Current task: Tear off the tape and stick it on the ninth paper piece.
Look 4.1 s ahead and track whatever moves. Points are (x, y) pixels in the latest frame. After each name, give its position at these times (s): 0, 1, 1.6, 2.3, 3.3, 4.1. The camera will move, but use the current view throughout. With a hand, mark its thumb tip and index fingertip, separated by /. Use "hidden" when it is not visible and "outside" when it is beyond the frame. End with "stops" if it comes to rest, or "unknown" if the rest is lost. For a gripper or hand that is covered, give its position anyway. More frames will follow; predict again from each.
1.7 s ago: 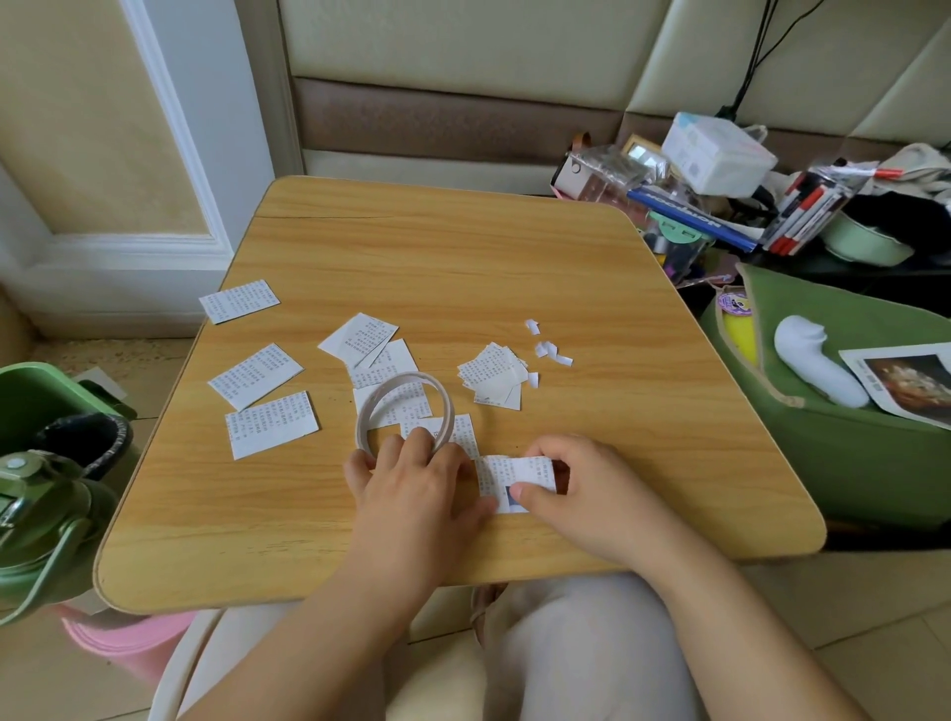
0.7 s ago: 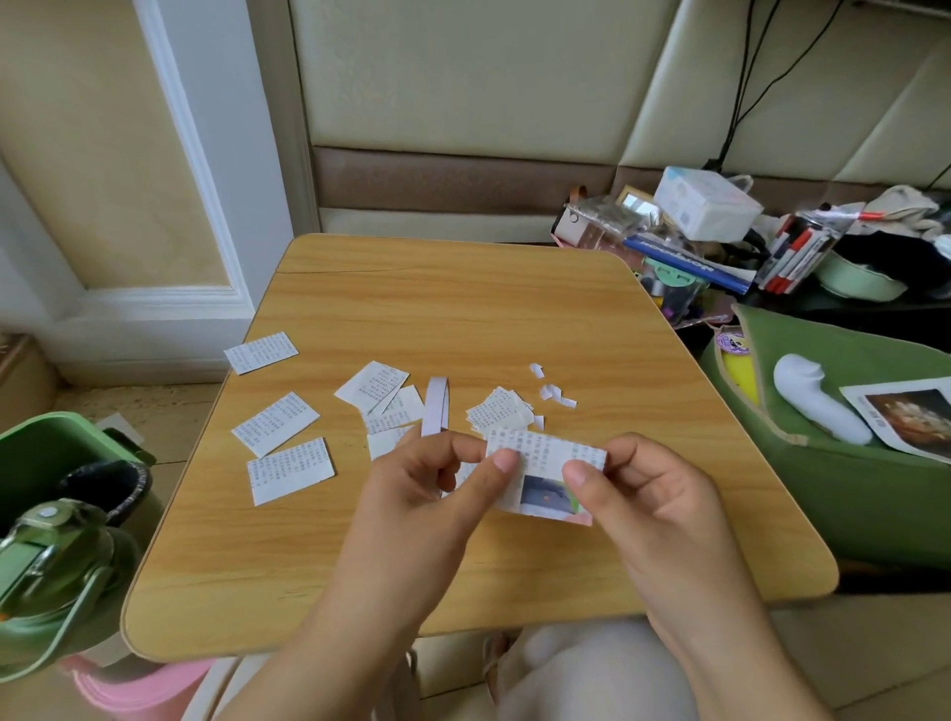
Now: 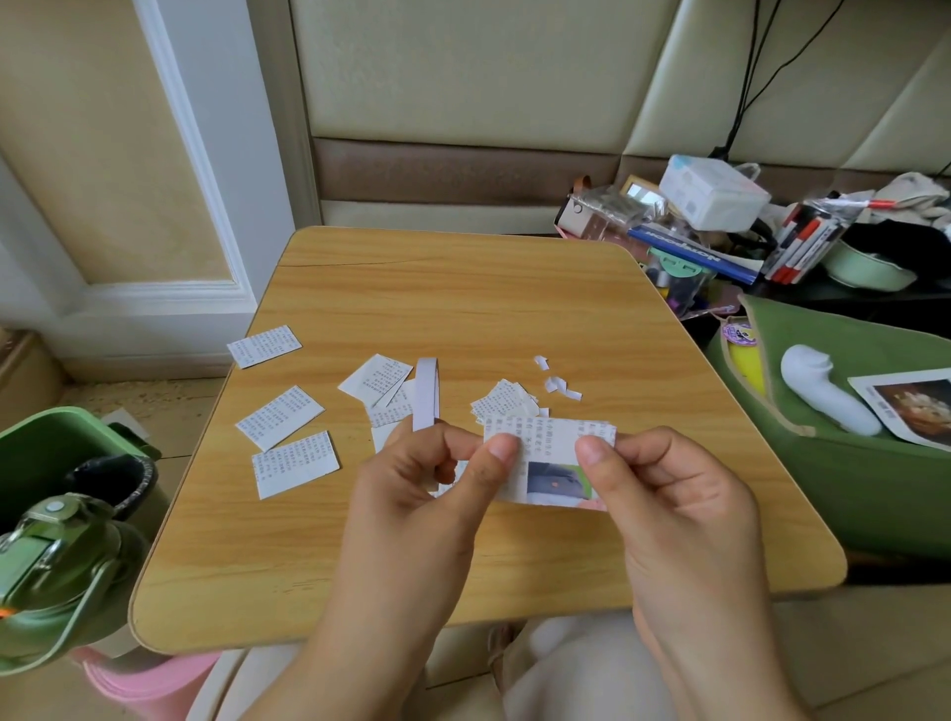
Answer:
white tape roll: (426, 394) (424, 394) (426, 399) (463, 375) (471, 385) (466, 400)
layered printed paper piece with photo: (547, 461) (547, 458) (540, 451) (539, 465) (530, 465) (517, 444)
left hand: (517, 443)/(505, 482) (520, 431)/(495, 491) (504, 439)/(493, 489) (553, 448)/(534, 466) (535, 422)/(529, 455) (504, 418)/(498, 454)
right hand: (579, 445)/(585, 458) (555, 426)/(581, 453) (571, 423)/(585, 443) (553, 433)/(566, 426) (557, 423)/(551, 437) (544, 463)/(551, 460)

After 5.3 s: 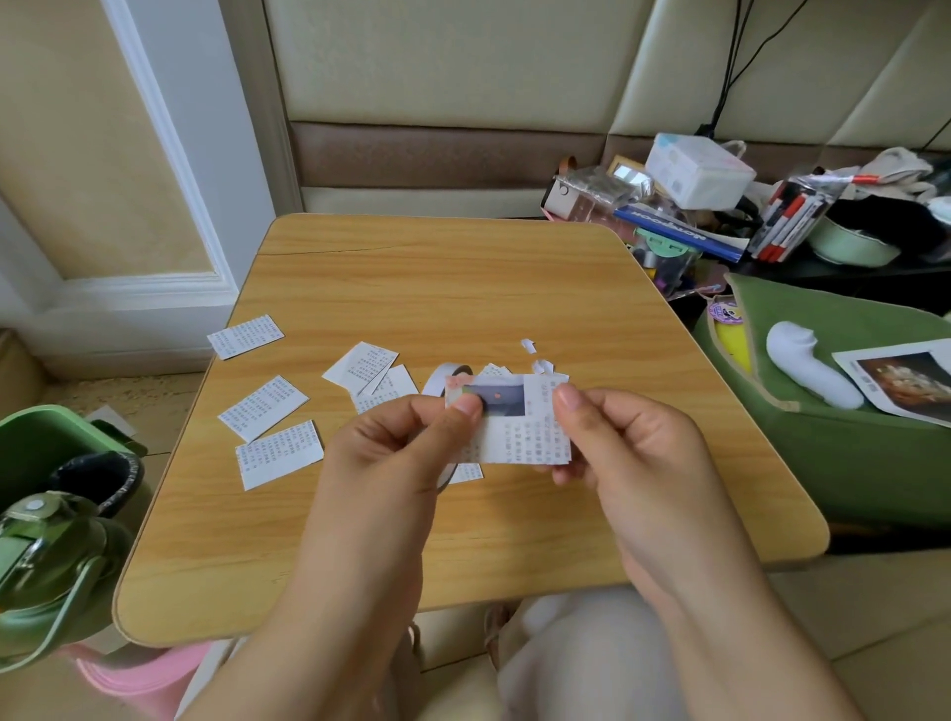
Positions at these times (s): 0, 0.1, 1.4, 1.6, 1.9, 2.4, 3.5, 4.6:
white tape roll: (447, 392) (448, 395) (437, 478) (437, 478) (447, 389) (443, 400) (442, 380) (408, 363)
layered printed paper piece with photo: (510, 419) (514, 417) (503, 420) (503, 422) (510, 423) (511, 436) (519, 376) (513, 413)
left hand: (487, 393)/(477, 444) (489, 398)/(468, 455) (469, 405)/(452, 468) (466, 404)/(445, 469) (480, 409)/(463, 468) (486, 418)/(471, 482) (499, 403)/(515, 399) (472, 365)/(480, 436)
right hand: (560, 386)/(525, 429) (561, 380)/(528, 418) (544, 420)/(537, 415) (545, 428)/(539, 423) (542, 409)/(522, 436) (530, 432)/(537, 454) (522, 399)/(485, 403) (522, 412)/(513, 421)

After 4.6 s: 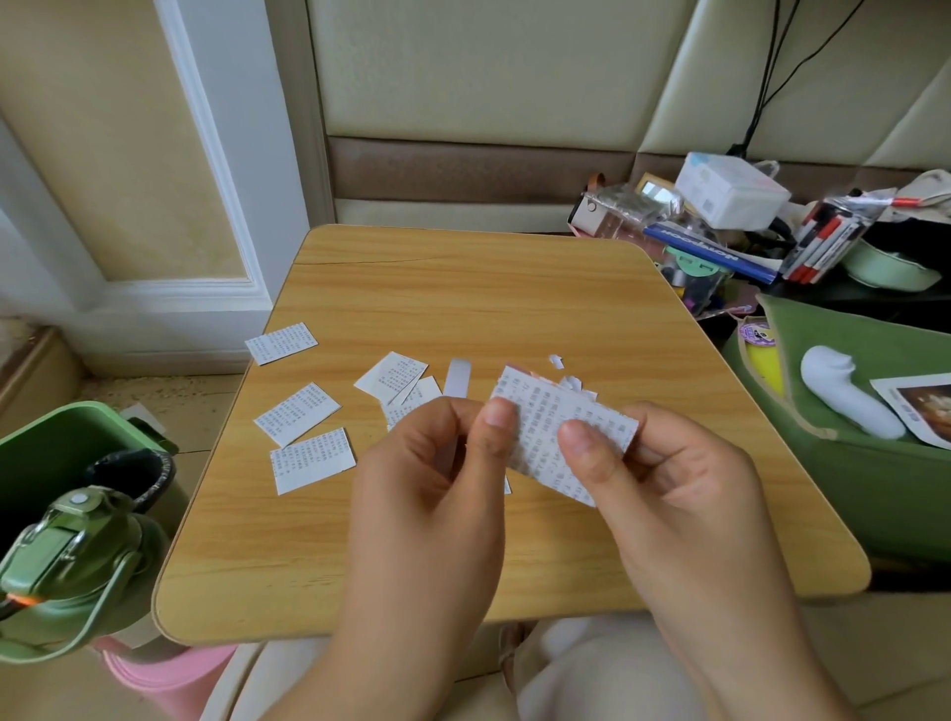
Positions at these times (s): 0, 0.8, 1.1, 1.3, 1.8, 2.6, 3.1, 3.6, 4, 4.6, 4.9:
white tape roll: (458, 381) (449, 385) (448, 384) (462, 387) (479, 391) (469, 395) (474, 402) (464, 399) (466, 494) (457, 391) (466, 446)
layered printed paper piece with photo: (560, 434) (549, 446) (546, 444) (551, 445) (552, 441) (548, 443) (549, 435) (543, 429) (527, 412) (556, 421) (555, 426)
left hand: (522, 385)/(525, 454) (511, 409)/(513, 462) (507, 405)/(510, 462) (530, 396)/(530, 447) (534, 411)/(515, 465) (527, 411)/(492, 469) (515, 404)/(539, 467) (510, 405)/(504, 464) (505, 414)/(493, 440) (489, 402)/(519, 439) (508, 417)/(511, 439)
right hand: (573, 434)/(556, 441) (542, 412)/(535, 424) (537, 402)/(539, 450) (547, 405)/(533, 430) (549, 408)/(545, 442) (540, 401)/(538, 440) (547, 428)/(526, 422) (535, 405)/(526, 419) (613, 391)/(578, 426) (607, 425)/(590, 437) (606, 425)/(587, 434)

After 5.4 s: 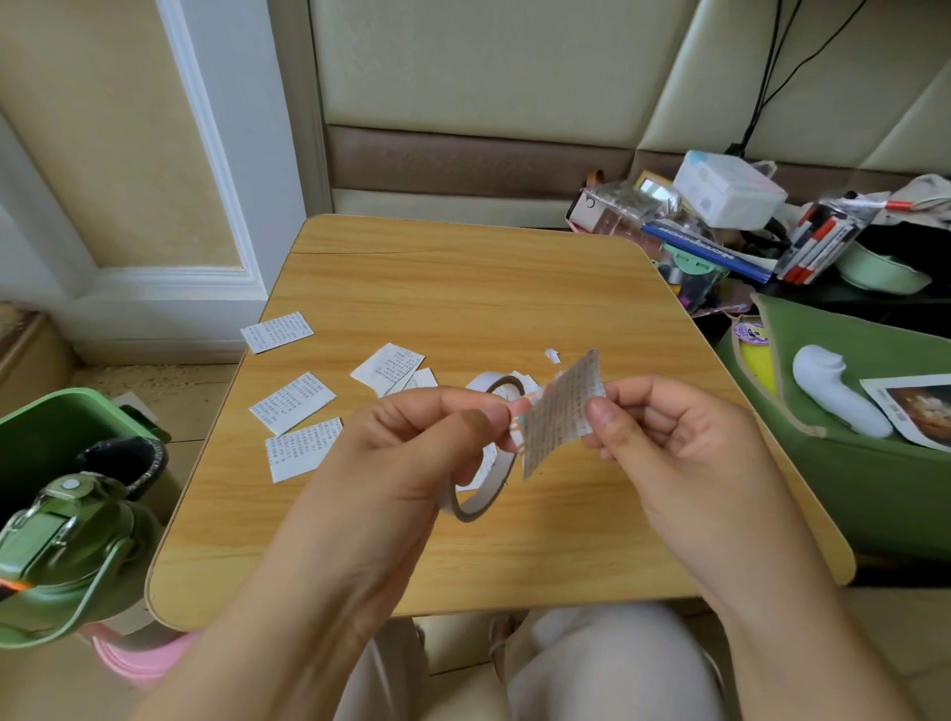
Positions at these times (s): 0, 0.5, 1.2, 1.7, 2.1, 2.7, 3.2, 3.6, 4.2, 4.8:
white tape roll: (484, 446) (471, 433) (440, 434) (471, 450) (434, 440) (451, 385) (471, 426) (488, 460) (481, 451) (474, 414)
layered printed paper piece with photo: (560, 412) (539, 406) (545, 395) (535, 412) (540, 388) (558, 386) (576, 434) (586, 447) (583, 443) (580, 442)
left hand: (521, 424)/(527, 438) (503, 419)/(522, 426) (450, 381)/(472, 404) (514, 416)/(514, 422) (470, 395)/(477, 403) (568, 452)/(566, 457) (484, 361)/(529, 377) (538, 407)/(544, 416) (575, 422)/(564, 396) (566, 396)/(558, 394)
right hand: (570, 401)/(576, 401) (577, 404)/(557, 417) (641, 382)/(620, 401) (539, 429)/(534, 392) (595, 433)/(597, 412) (567, 433)/(564, 406) (628, 433)/(609, 429) (606, 423)/(600, 422) (595, 417)/(591, 414) (588, 417)/(585, 410)

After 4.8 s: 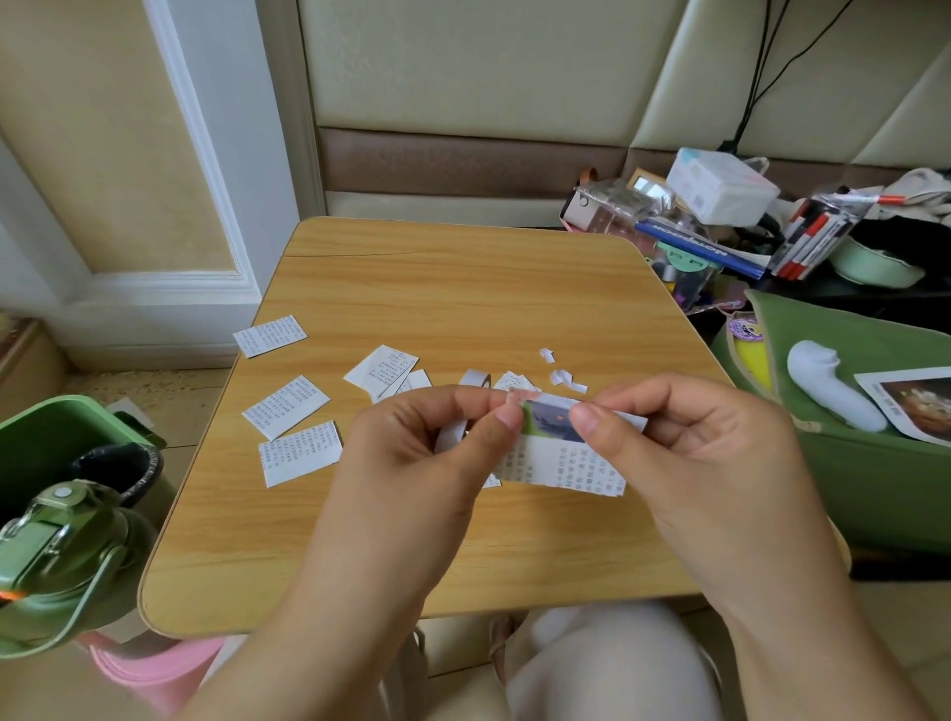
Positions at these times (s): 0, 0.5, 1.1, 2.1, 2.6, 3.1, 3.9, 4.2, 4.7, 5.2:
white tape roll: (462, 416) (455, 415) (465, 444) (447, 413) (450, 412) (451, 413) (465, 438) (453, 417) (463, 467) (450, 421)
layered printed paper piece with photo: (569, 443) (555, 422) (555, 423) (565, 425) (561, 424) (558, 426) (558, 426) (547, 414) (533, 421) (533, 436)
left hand: (554, 397)/(547, 394) (511, 384)/(540, 401) (496, 384)/(532, 397) (508, 384)/(528, 391) (502, 382)/(531, 407) (507, 388)/(536, 420) (533, 414)/(530, 452) (548, 400)/(524, 423) (518, 416)/(510, 453) (522, 412)/(517, 442)
right hand: (576, 418)/(574, 410) (593, 411)/(589, 411) (589, 414)/(609, 427) (597, 394)/(606, 410) (602, 404)/(623, 416) (597, 405)/(636, 374) (544, 418)/(528, 410) (561, 430)/(558, 407) (609, 398)/(592, 370) (533, 417)/(522, 436)

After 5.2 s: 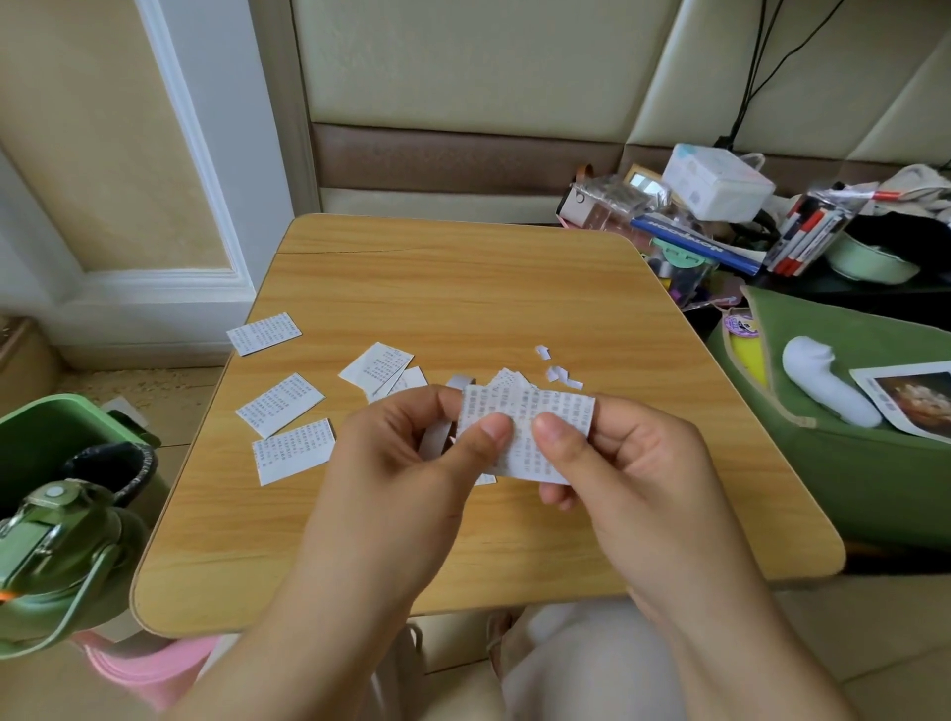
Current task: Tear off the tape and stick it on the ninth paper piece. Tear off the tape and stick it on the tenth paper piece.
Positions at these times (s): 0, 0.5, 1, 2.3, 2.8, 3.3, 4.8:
white tape roll: (443, 418) (397, 433) (407, 437) (354, 423) (388, 414) (465, 416) (472, 426)
layered printed paper piece with photo: (526, 433) (518, 506) (515, 510) (466, 488) (450, 482) hidden hidden
white paper piece with printed text: (484, 479) (484, 479) (484, 479) (430, 445) (375, 443) stops
left hand: (515, 408)/(510, 438) (487, 522)/(494, 501) (498, 520)/(490, 507) (435, 497)/(441, 473) (423, 461)/(416, 363) (490, 458)/(479, 341) (504, 436)/(514, 460)
right hand: (527, 413)/(516, 433) (525, 491)/(572, 513) (515, 496)/(523, 506) (539, 508)/(546, 513) (494, 478)/(476, 442) (502, 433)/(489, 384) (505, 450)/(513, 401)

